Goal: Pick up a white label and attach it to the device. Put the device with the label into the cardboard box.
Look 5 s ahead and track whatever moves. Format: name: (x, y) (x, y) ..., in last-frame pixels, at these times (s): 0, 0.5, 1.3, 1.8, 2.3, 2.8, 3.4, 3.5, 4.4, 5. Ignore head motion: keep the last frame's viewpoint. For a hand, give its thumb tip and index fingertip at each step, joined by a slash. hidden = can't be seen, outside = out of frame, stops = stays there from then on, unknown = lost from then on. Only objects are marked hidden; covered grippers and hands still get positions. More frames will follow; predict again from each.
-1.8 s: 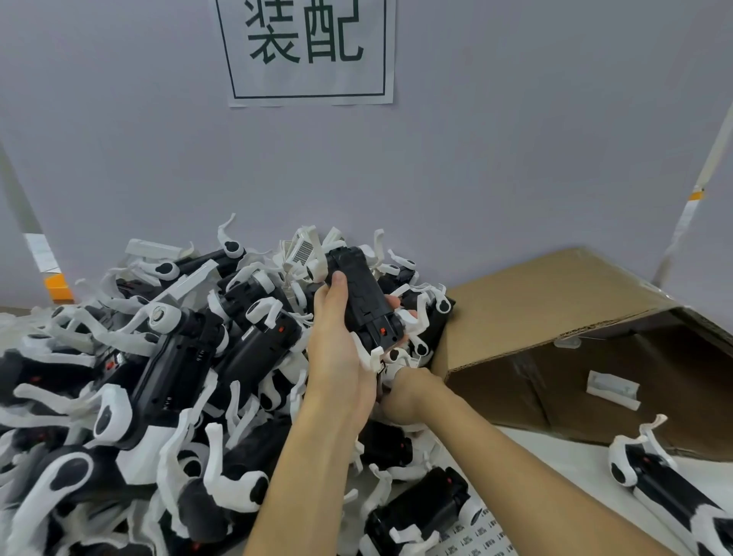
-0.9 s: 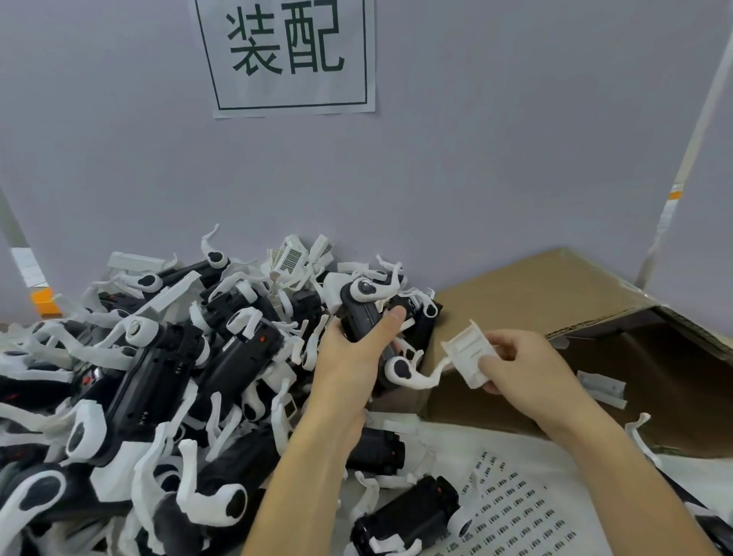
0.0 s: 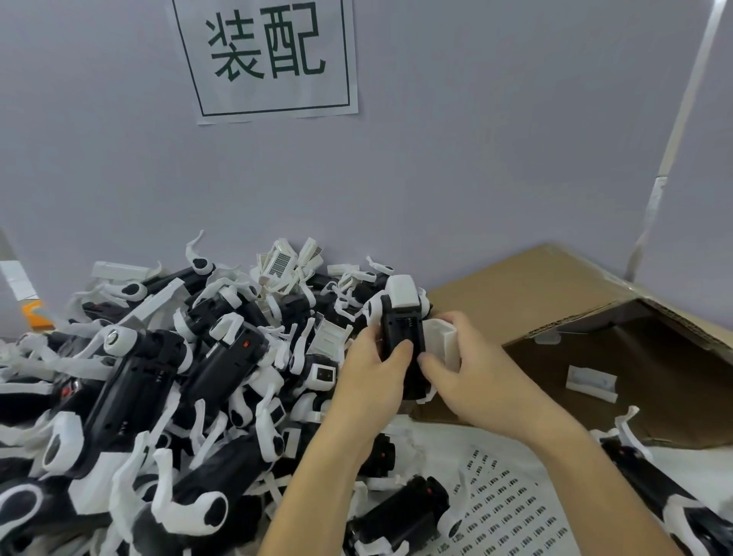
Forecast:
black and white robot dog toy: (404, 336) (412, 331) (417, 333) (417, 334) (407, 331) (413, 328) (422, 326) (427, 326) (404, 348) (682, 287)
white label cover with grid pattern: (441, 343) (439, 329) (417, 340) (418, 341) (408, 333) (413, 329) (421, 327) (427, 329) (418, 335) hidden
left hand: (404, 339)/(415, 328) (412, 316)/(421, 301) (400, 308)/(426, 312) (397, 304)/(429, 323) (394, 311)/(425, 320) (405, 326)/(424, 312) (423, 347)/(426, 314) (423, 337)/(428, 313) (334, 309)/(358, 296) (334, 315)/(361, 298)
right hand: (419, 352)/(413, 332) (411, 316)/(436, 325) (427, 308)/(397, 318) (424, 306)/(402, 310) (416, 316)/(391, 313) (415, 318)/(401, 309) (428, 323)/(413, 307) (443, 312)/(418, 304) (408, 357)/(397, 377) (493, 308)/(480, 297)

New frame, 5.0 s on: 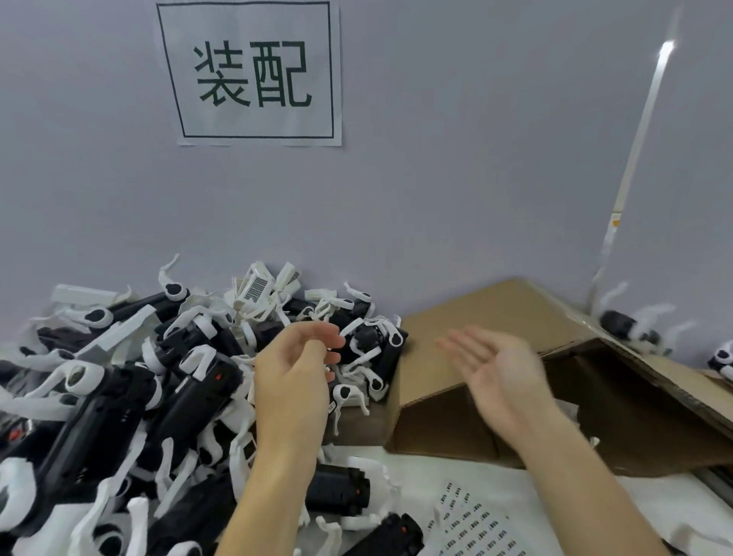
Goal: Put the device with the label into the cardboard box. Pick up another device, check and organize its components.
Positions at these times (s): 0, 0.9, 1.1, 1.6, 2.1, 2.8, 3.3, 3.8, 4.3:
black and white robot dog toy: hidden (346, 356) (348, 366) (370, 342) (361, 355) (372, 371) (422, 383) (397, 372) (390, 391)
left hand: (313, 349)/(342, 333) (312, 365)/(327, 362) (311, 369)/(327, 370) (347, 326)/(392, 341) (366, 345)/(377, 342) (376, 364)/(381, 353) (405, 403)/(424, 389) (394, 383)/(396, 362) (372, 366)/(401, 359)
right hand: (467, 342)/(455, 330) (340, 396)/(333, 385) (362, 360)/(364, 335) (376, 366)/(411, 327) (343, 413)/(365, 356) (365, 421)/(366, 380) (392, 361)/(420, 345) (384, 374)/(424, 310) (406, 346)/(405, 335)

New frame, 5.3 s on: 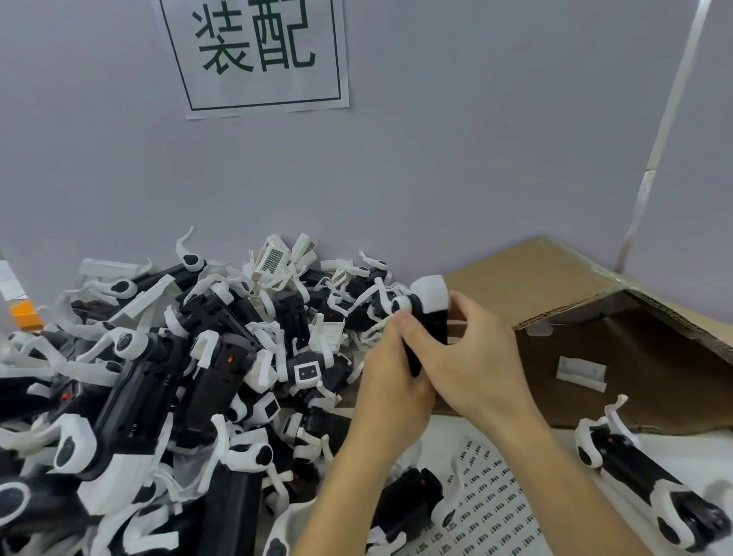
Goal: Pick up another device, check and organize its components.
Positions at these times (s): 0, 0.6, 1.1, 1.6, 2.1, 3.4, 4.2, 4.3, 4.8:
black and white robot dog toy: (424, 323) (446, 321) (430, 322) (356, 337) (355, 323) (357, 323) (327, 319) (327, 326) (315, 315)
left hand: (433, 353)/(441, 320) (448, 362)/(465, 323) (426, 355)/(431, 327) (359, 299)/(377, 302) (336, 309)/(378, 294) (340, 306)/(383, 300) (344, 289)/(349, 303) (346, 294)/(344, 320) (332, 309)/(318, 325)
right hand: (402, 310)/(416, 314) (414, 305)/(452, 298) (398, 316)/(437, 294) (455, 349)/(430, 352) (364, 346)/(351, 351) (375, 364)/(350, 347) (415, 366)/(397, 347) (409, 377)/(386, 371) (371, 386)/(373, 370)

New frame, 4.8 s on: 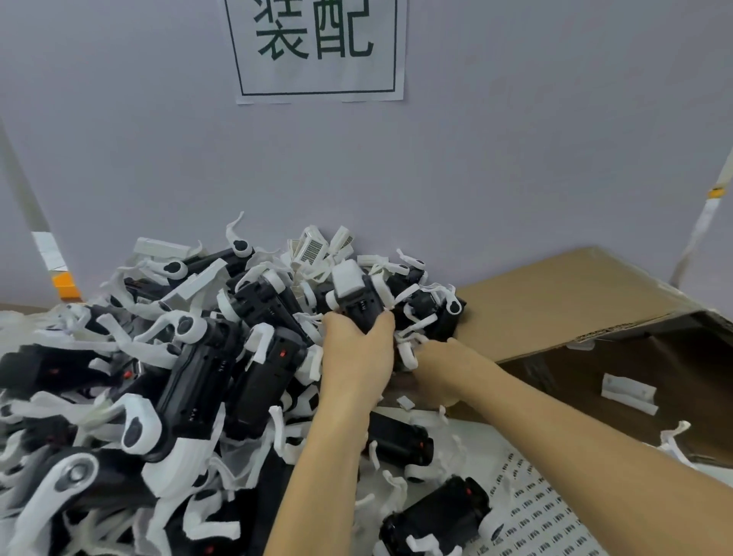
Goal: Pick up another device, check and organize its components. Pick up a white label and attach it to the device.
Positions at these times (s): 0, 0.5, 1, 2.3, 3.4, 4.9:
black and white robot dog toy: (364, 312) (385, 313) (419, 329) (464, 351) (467, 320) (481, 328)
white label cover with grid pattern: hidden hidden (539, 346) (468, 343) (467, 318) (482, 331)
left hand: (382, 306)/(366, 322) (411, 300)/(410, 323) (457, 320)/(445, 330) (441, 329)/(464, 332) (452, 301)/(471, 300) (471, 302)/(493, 311)
right hand: (407, 387)/(407, 371) (418, 372)/(419, 366) (534, 328)/(513, 325) (496, 346)/(481, 313) (477, 319)/(484, 314) (501, 299)/(462, 321)

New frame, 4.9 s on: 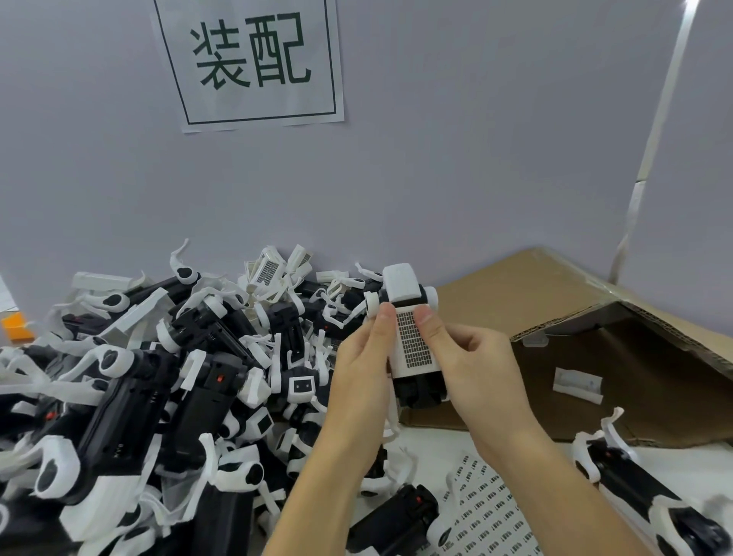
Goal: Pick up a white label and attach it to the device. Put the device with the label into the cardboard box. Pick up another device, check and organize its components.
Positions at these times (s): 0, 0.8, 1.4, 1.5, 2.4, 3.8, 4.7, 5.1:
black and white robot dog toy: (396, 331) (396, 331) (396, 331) (396, 331) (396, 331) (397, 321) (350, 310) (374, 324)
left hand: (397, 312)/(426, 318) (410, 346)/(412, 315) (379, 310)/(410, 326) (376, 299)/(390, 330) (331, 357)/(346, 351) (358, 345)/(370, 341) (370, 306)/(379, 306) (388, 312)/(401, 319)
right hand: (423, 307)/(395, 330) (418, 323)/(398, 317) (396, 360)/(408, 381) (410, 359)/(415, 391) (422, 384)/(405, 387) (401, 290)/(417, 286) (380, 341)/(370, 320) (367, 374)/(372, 348)

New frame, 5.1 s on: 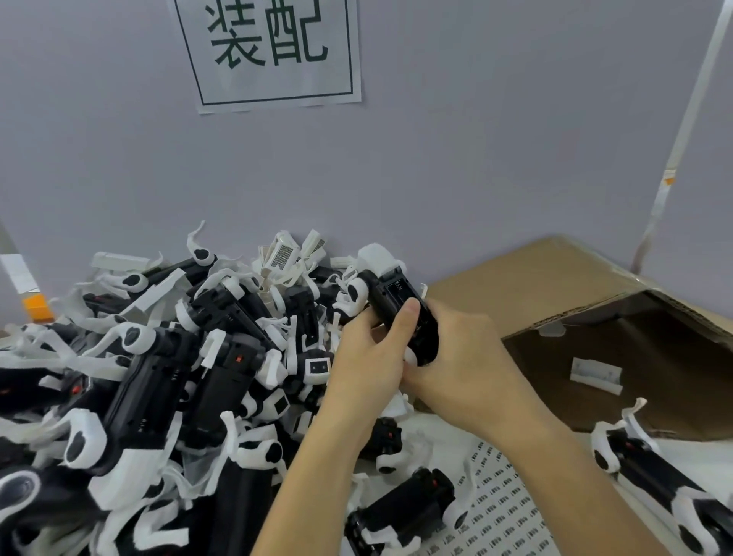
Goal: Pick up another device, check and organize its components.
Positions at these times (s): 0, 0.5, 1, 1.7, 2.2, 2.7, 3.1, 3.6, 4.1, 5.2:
black and white robot dog toy: (397, 306) (397, 305) (431, 310) (416, 310) (367, 322) (357, 304) (360, 298) (370, 299) (370, 303) (371, 311)
left hand: (408, 296)/(420, 303) (405, 289)/(418, 299) (441, 333)/(453, 310) (408, 310)/(417, 294) (373, 287)/(388, 297) (327, 295)/(365, 284) (332, 291)/(360, 281) (348, 287)/(369, 288) (345, 293)/(369, 290) (363, 293)/(386, 299)
right hand: (386, 358)/(391, 332) (384, 362)/(389, 336) (403, 313)/(433, 265) (441, 280)/(465, 243) (435, 341)/(422, 333) (388, 336)/(366, 322) (376, 332)/(359, 324) (386, 339)/(367, 332) (383, 343)/(364, 330) (403, 338)/(393, 310)

